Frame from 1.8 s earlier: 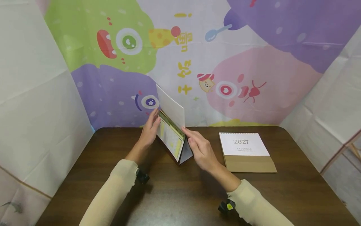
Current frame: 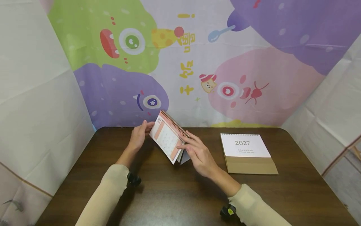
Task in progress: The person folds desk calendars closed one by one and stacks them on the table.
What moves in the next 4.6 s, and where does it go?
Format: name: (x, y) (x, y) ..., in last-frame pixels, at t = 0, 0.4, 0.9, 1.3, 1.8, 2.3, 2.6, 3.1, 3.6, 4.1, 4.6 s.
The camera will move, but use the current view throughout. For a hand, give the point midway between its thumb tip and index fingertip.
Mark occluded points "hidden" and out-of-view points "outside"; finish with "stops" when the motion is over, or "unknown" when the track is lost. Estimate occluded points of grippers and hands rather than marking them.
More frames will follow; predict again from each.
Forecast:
left hand: (150, 121) (155, 123) (157, 119) (159, 115) (162, 115) stops
right hand: (181, 145) (181, 146) (186, 145) (194, 144) (193, 143) (192, 144) (192, 144) (192, 143) (194, 142) (195, 139) (194, 136)

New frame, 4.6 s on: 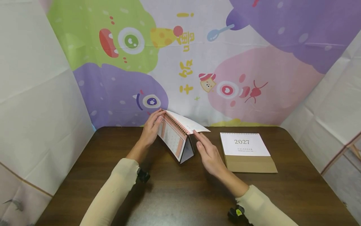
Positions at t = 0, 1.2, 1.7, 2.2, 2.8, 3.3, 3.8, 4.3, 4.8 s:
left hand: (163, 114) (162, 114) (162, 114) (160, 109) (152, 103) (149, 102) (142, 107) (138, 113) (139, 118)
right hand: (193, 135) (187, 133) (187, 134) (185, 135) (182, 138) (180, 140) (178, 143) (178, 146) (179, 148)

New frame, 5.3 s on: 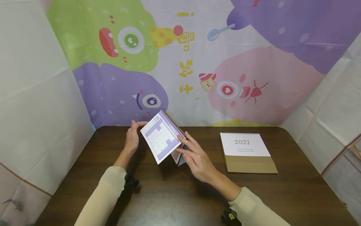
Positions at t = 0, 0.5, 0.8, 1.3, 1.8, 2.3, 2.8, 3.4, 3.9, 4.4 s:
left hand: (142, 121) (151, 125) (154, 126) (153, 121) (154, 115) (157, 113) (161, 113) (163, 115) stops
right hand: (179, 150) (179, 152) (178, 152) (181, 152) (189, 153) (194, 149) stops

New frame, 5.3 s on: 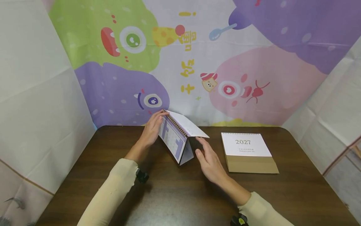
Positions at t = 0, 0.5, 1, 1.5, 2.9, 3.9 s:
left hand: (164, 115) (163, 115) (163, 115) (164, 115) (163, 116) (145, 110)
right hand: (194, 142) (195, 139) (195, 136) (193, 133) (185, 138) (181, 144)

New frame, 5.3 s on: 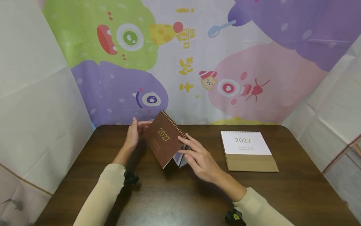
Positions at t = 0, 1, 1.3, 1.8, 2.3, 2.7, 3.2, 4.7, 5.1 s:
left hand: (143, 120) (152, 120) (152, 118) (152, 120) (154, 121) (152, 122) (150, 124) (151, 119) (149, 120)
right hand: (180, 152) (181, 150) (184, 142) (184, 140) (186, 139) (189, 136) (193, 132) (193, 132) (195, 130)

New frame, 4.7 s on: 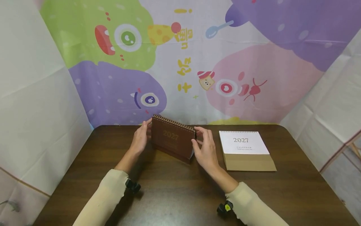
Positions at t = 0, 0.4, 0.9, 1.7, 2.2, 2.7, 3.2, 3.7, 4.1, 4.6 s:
brown 2027 desk calendar: (173, 139) (173, 138) (174, 138) (174, 139) (175, 139) (176, 139) (176, 138) (176, 139) (178, 139) (182, 140)
left hand: (149, 119) (148, 121) (145, 124) (147, 119) (147, 121) (146, 123) (149, 126) (149, 126) (150, 127) (154, 128)
right hand: (192, 132) (194, 130) (195, 127) (194, 130) (195, 129) (195, 127) (196, 127) (195, 127) (197, 127) (201, 129)

